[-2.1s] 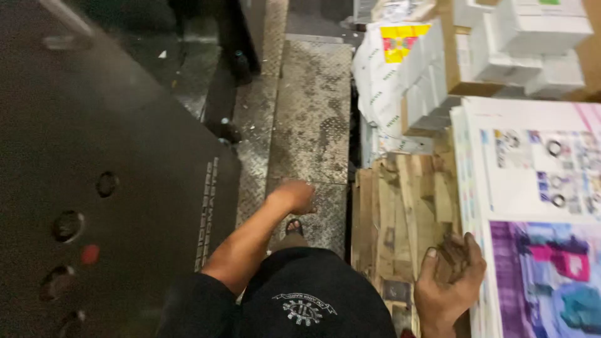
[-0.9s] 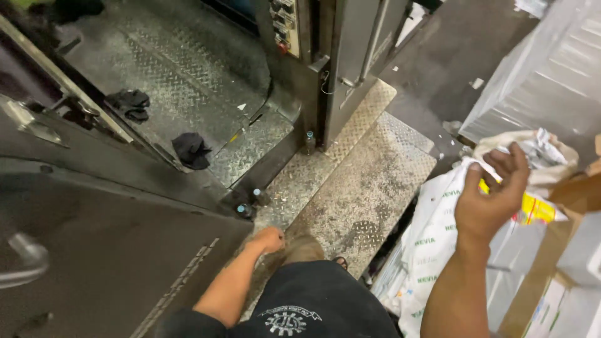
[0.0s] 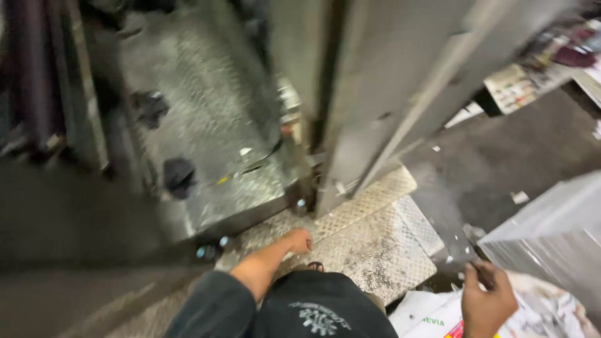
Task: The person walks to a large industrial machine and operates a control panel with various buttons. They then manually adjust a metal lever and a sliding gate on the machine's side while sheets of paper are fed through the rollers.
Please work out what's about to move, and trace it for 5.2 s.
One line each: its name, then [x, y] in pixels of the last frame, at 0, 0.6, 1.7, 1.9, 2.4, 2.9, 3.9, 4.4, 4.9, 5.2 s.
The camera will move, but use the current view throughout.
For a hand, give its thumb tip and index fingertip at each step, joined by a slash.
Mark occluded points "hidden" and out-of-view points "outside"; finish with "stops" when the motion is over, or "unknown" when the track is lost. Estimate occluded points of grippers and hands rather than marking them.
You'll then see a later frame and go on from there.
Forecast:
left hand: [309, 252]/[310, 248] [345, 235]/[340, 234] [455, 161]/[455, 160] [467, 166]/[465, 163] [458, 182]/[458, 182] [460, 155]/[462, 160] [484, 155]/[480, 156] [508, 131]/[501, 132] [511, 132]/[508, 132] [517, 140]/[511, 140]
right hand: [469, 265]/[477, 266] [584, 230]/[591, 222] outside outside outside [586, 193]/[599, 187] [591, 149]/[592, 149] [593, 128]/[593, 127] [593, 104]/[593, 103] outside/[598, 92]

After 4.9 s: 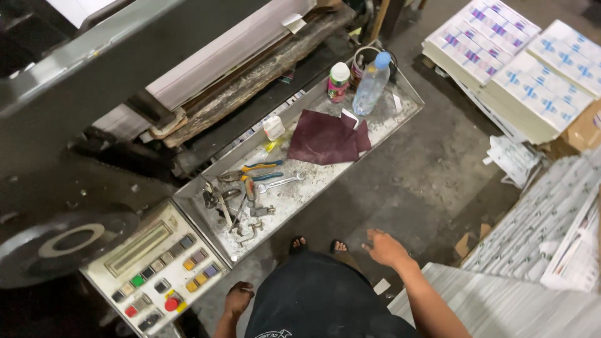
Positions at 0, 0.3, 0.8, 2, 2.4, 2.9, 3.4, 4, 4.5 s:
left hand: [253, 290]/[253, 285] [266, 304]/[263, 299] [285, 304]/[282, 306] [282, 246]/[269, 238] [271, 214]/[249, 203] [268, 214]/[246, 205] stops
right hand: [364, 245]/[369, 236] [376, 229]/[374, 213] [391, 242]/[392, 230] [389, 236]/[387, 221] [392, 236]/[392, 223] [388, 234]/[388, 221] [393, 235]/[395, 227] [391, 234]/[389, 219] [392, 237]/[389, 222]

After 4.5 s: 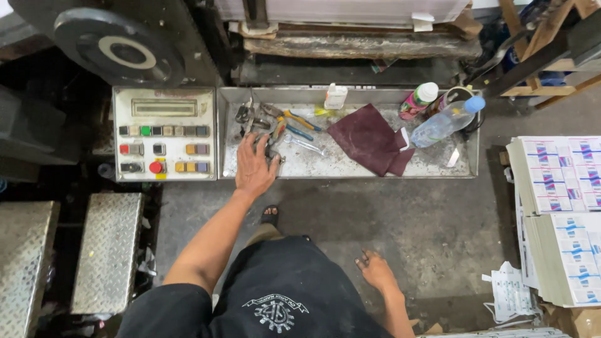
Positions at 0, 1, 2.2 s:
left hand: [277, 158]/[264, 135] [209, 203]/[188, 177] [210, 258]/[192, 257]
right hand: [357, 260]/[364, 248] [301, 231]/[303, 230] [257, 232]/[259, 230]

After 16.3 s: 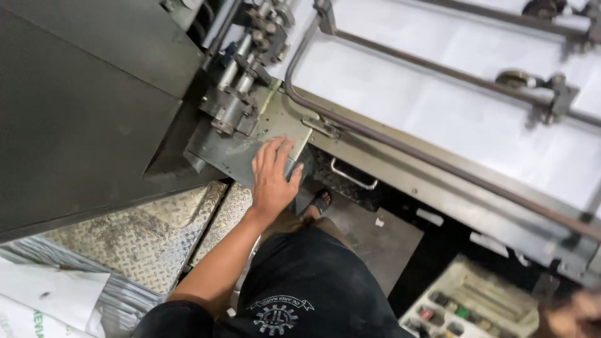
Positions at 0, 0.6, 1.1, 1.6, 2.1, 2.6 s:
metal adjustment lever: hidden hidden [596, 289] outside outside outside
left hand: [298, 167]/[290, 140] [300, 166]/[290, 134] [304, 165]/[296, 139] [283, 142]/[274, 120] [297, 164]/[286, 137] [293, 164]/[283, 136]

